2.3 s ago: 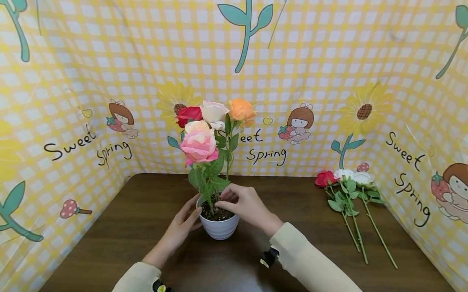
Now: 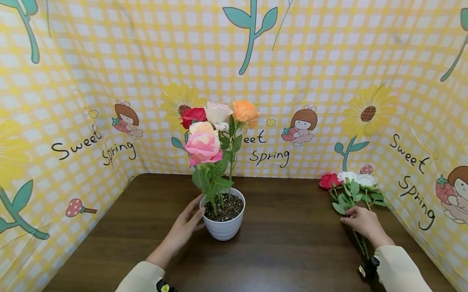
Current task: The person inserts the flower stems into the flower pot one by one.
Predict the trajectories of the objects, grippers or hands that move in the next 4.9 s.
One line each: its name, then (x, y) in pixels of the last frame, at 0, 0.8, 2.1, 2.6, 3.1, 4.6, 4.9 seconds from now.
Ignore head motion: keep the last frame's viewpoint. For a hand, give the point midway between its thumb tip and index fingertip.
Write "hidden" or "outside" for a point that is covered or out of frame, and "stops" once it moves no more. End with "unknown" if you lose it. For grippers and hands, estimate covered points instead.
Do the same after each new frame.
red rose with leafy stem: (339, 203) (338, 203) (313, 171) (296, 156) (263, 145) (225, 160) (220, 168)
right hand: (334, 216) (336, 224) (304, 196) (277, 187) (252, 179) (219, 191) (217, 198)

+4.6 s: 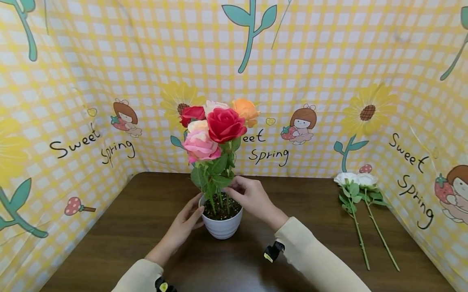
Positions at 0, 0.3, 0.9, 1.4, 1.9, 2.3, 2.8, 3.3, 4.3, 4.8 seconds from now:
red rose with leafy stem: (224, 159) (219, 167) (223, 167) stops
right hand: (218, 190) (216, 197) (217, 200) (217, 202) (216, 202) (215, 202) (221, 199) (237, 200) (306, 203) (340, 211)

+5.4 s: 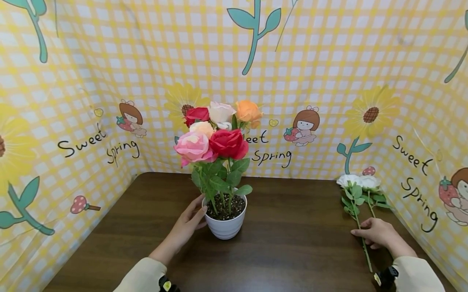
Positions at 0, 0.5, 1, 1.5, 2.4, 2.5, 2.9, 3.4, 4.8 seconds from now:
white rose with leafy stem: (356, 213) (354, 212) (351, 204) (342, 183) (323, 153) (318, 151) (298, 138) (274, 132) (241, 148)
right hand: (346, 227) (346, 229) (343, 219) (330, 204) (302, 185) (296, 183) (274, 176) (251, 170) (229, 182)

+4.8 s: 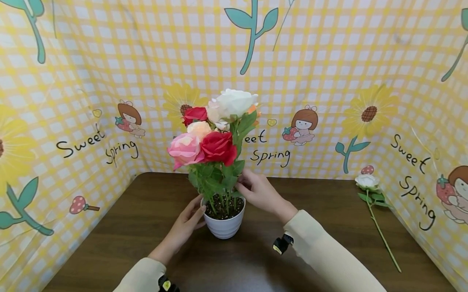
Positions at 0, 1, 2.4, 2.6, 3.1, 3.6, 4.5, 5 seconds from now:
white rose with leafy stem: (238, 148) (241, 151) (234, 156) (235, 157) stops
right hand: (227, 181) (228, 186) (224, 192) (227, 193) (228, 194) (225, 195) (248, 192) (285, 195)

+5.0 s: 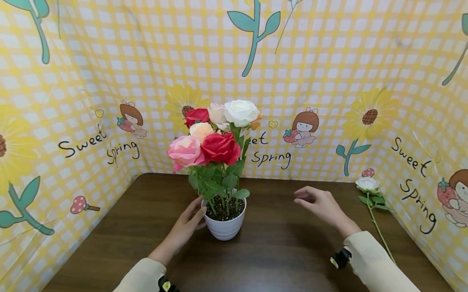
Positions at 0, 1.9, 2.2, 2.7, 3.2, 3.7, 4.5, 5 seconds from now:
white rose with leafy stem: (373, 217) hidden (372, 221) (363, 219) (353, 208) (335, 177) (304, 150) (288, 139)

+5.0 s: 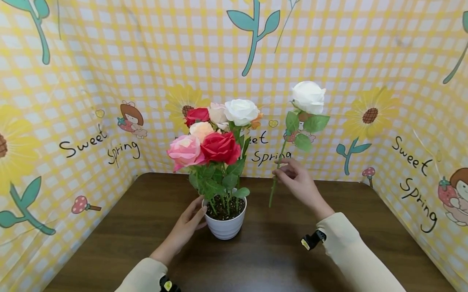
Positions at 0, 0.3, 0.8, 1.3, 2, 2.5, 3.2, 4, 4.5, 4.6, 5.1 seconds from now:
white rose with leafy stem: (287, 138) (281, 132) (268, 131) (251, 138) (244, 148) (236, 154) (245, 151) (242, 156) stops
right hand: (267, 167) (258, 163) (245, 161) (233, 168) (231, 179) (226, 178) (226, 181) (228, 186) (227, 185) (228, 185) (234, 186)

